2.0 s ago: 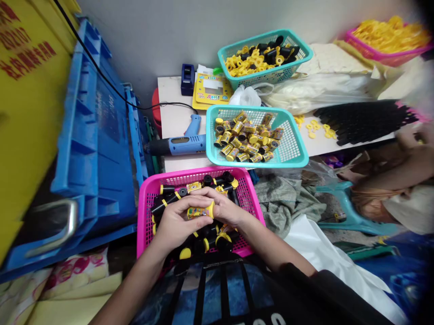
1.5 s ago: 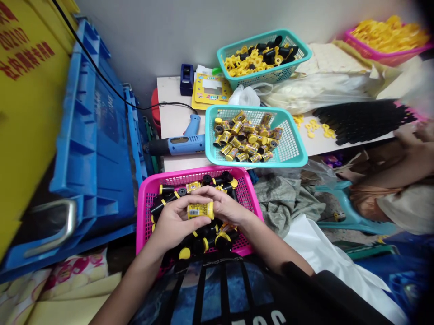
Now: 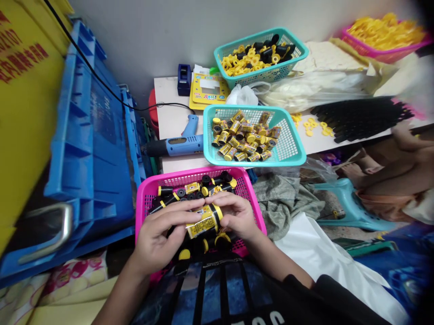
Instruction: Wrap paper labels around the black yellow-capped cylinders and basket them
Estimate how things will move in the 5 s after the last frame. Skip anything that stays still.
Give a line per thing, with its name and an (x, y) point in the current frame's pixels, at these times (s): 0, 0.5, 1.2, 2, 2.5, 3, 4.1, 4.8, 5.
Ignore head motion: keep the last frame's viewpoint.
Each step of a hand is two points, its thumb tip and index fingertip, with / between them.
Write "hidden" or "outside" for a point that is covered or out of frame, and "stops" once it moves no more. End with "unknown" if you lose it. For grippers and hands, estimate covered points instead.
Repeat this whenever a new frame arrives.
black cylinder with yellow cap: (207, 220) (204, 213) (206, 206) hidden hidden hidden hidden hidden hidden
yellow printed label sleeve: (201, 223) (200, 214) (203, 207) hidden hidden hidden hidden hidden hidden
black cylinder with yellow cap: hidden hidden hidden hidden hidden (190, 208) (194, 204) (208, 192) (258, 135)
yellow printed label sleeve: hidden hidden hidden (217, 194) (209, 185) (186, 189) (190, 204) (204, 192) (256, 132)
left hand: (186, 223)/(201, 217) (208, 219)/(207, 208) (213, 214)/(214, 203) (191, 205)/(196, 199) (207, 194)/(207, 181) (179, 189)/(177, 187) (199, 209)/(196, 196) (211, 200)/(210, 186) (195, 185)/(192, 164)
right hand: (220, 227)/(215, 207) (217, 225)/(213, 205) (215, 214)/(205, 193) (221, 195)/(223, 190) (210, 196)/(205, 188) (188, 221)/(184, 206) (200, 213)/(199, 195) (211, 195)/(204, 178) (250, 148)/(256, 131)

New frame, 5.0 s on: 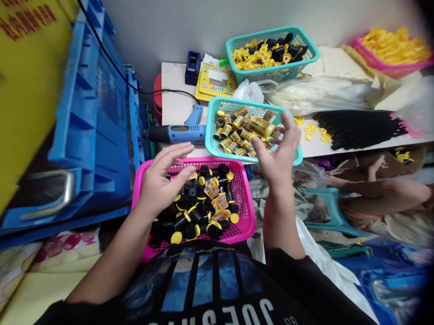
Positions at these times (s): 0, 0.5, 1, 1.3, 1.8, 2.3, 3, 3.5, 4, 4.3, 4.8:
black cylinder with yellow cap: hidden hidden hidden hidden hidden (197, 182) (200, 194) (206, 194) (218, 192) (210, 179) (208, 183)
yellow printed label sleeve: hidden hidden (225, 186) (203, 175) (179, 175) (182, 179) (196, 177) (180, 172) (188, 178) (188, 178) (177, 176)
left hand: (196, 168)/(194, 148) (202, 192)/(208, 188) (210, 193)/(210, 182) (206, 184)/(200, 170) (175, 174)/(175, 173) (178, 177)/(180, 175) (195, 174)/(198, 167) (175, 170)/(177, 166) (185, 175)/(187, 174) (183, 177)/(186, 172) (171, 175)/(176, 171)
right hand: (252, 139)/(259, 124) (223, 197)/(224, 195) (225, 189)/(226, 197) (201, 177)/(211, 185) (186, 210)/(180, 199) (206, 189)/(202, 174) (189, 198)/(192, 171) (208, 190)/(196, 177) (215, 184)/(210, 186) (211, 189)/(204, 170) (209, 193)/(206, 167)

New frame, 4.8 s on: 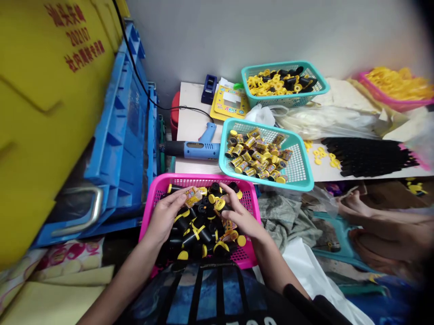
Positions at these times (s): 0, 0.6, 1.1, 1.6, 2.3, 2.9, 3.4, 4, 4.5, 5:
black cylinder with yellow cap: (220, 203) (220, 202) (217, 202) (208, 211) (214, 216) (216, 220) (241, 220) hidden hidden hidden
yellow printed label sleeve: (193, 195) (196, 199) (199, 204) (199, 211) (209, 216) (213, 220) (241, 220) hidden hidden hidden
yellow printed label sleeve: hidden hidden hidden hidden hidden hidden hidden hidden (227, 205) (211, 202)
left hand: (188, 194)/(191, 189) (190, 197)/(194, 191) (196, 202)/(202, 197) (212, 216)/(209, 203) (225, 221)/(221, 211) (229, 226)/(222, 214) (241, 215)/(230, 191) (205, 200)/(204, 195) (232, 216)/(226, 197) (209, 199)/(207, 199)
right hand: (221, 214)/(219, 186) (218, 210)/(222, 201) (220, 207)/(223, 197) (212, 221)/(215, 207) (225, 216)/(212, 200) (227, 216)/(211, 200) (233, 233)/(227, 216) (229, 217)/(231, 218) (231, 211)/(228, 193) (233, 203)/(225, 196)

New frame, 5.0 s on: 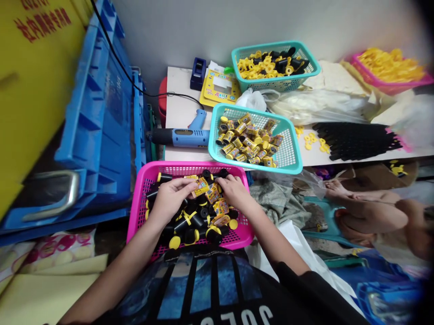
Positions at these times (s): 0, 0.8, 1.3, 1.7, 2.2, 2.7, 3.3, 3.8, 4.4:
black cylinder with yellow cap: hidden (218, 190) (211, 195) (212, 199) (277, 138) hidden hidden hidden hidden
yellow printed label sleeve: (200, 187) (206, 195) (205, 196) (207, 199) (275, 136) hidden hidden hidden hidden
black cylinder with yellow cap: hidden hidden hidden hidden (229, 174) (225, 175) (246, 182) (240, 194) (241, 181)
left hand: (197, 184)/(197, 184) (204, 191)/(209, 189) (215, 200)/(214, 189) (219, 205)/(219, 194) (209, 174)/(205, 162) (200, 177)/(199, 174) (212, 194)/(214, 189) (216, 196)/(214, 187) (214, 188)/(213, 186)
right hand: (225, 189)/(217, 183) (217, 196)/(219, 188) (220, 188)/(204, 185) (221, 195)/(207, 187) (269, 152)/(279, 138) (223, 180)/(226, 173) (241, 184)/(244, 176) (225, 196)/(222, 190) (242, 186)/(240, 176)

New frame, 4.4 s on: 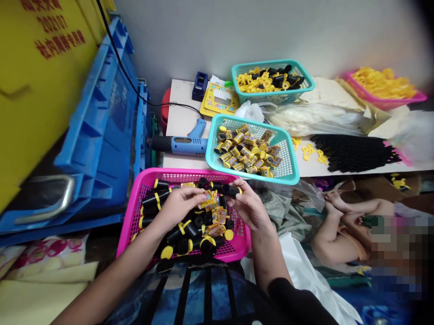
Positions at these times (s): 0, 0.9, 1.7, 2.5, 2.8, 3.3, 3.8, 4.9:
black cylinder with yellow cap: (231, 190) (222, 196) (216, 205) (215, 206) (265, 157) hidden hidden hidden
yellow printed label sleeve: (207, 199) (205, 201) (207, 205) (208, 206) (260, 155) hidden hidden hidden
yellow printed label sleeve: hidden hidden hidden hidden hidden (210, 202) (204, 190) (191, 190)
left hand: (208, 196)/(207, 194) (208, 194)/(210, 191) (216, 213)/(214, 200) (218, 211)/(218, 201) (215, 191)/(215, 168) (193, 186)/(195, 183) (204, 191)/(200, 179) (185, 187)/(187, 185)
right hand: (235, 195)/(234, 184) (222, 198)/(221, 192) (227, 200)/(211, 190) (221, 204)/(208, 190) (252, 167)/(264, 149) (208, 197)/(209, 197) (205, 190)/(208, 181) (213, 191)/(213, 180)

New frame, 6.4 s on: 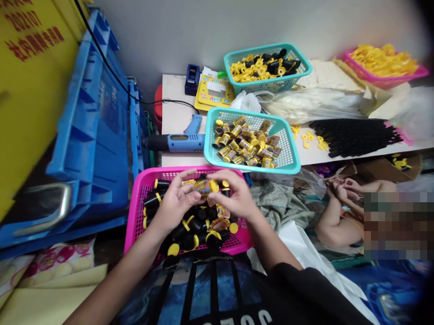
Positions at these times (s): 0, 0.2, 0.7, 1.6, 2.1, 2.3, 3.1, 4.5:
black cylinder with yellow cap: (208, 187) (253, 151) hidden hidden hidden hidden hidden hidden
yellow printed label sleeve: (203, 187) (251, 151) hidden hidden hidden hidden hidden hidden
black cylinder with yellow cap: hidden hidden hidden hidden (194, 192) (214, 175) (194, 188) (195, 195)
yellow printed label sleeve: hidden (211, 196) (211, 196) (181, 183) (176, 179) (179, 180) (181, 187) (187, 194)
left hand: (202, 191)/(196, 173) (187, 176)/(187, 170) (198, 187)/(199, 183) (175, 182)/(173, 174) (174, 179)/(172, 174) (175, 180)/(175, 177) (189, 189)/(188, 183) (197, 199)/(195, 187)
right hand: (210, 194)/(209, 178) (237, 157)/(240, 146) (215, 190)/(215, 191) (188, 212)/(181, 216) (198, 199)/(190, 188) (208, 184)/(212, 172) (191, 199)/(196, 183) (202, 195)/(198, 188)

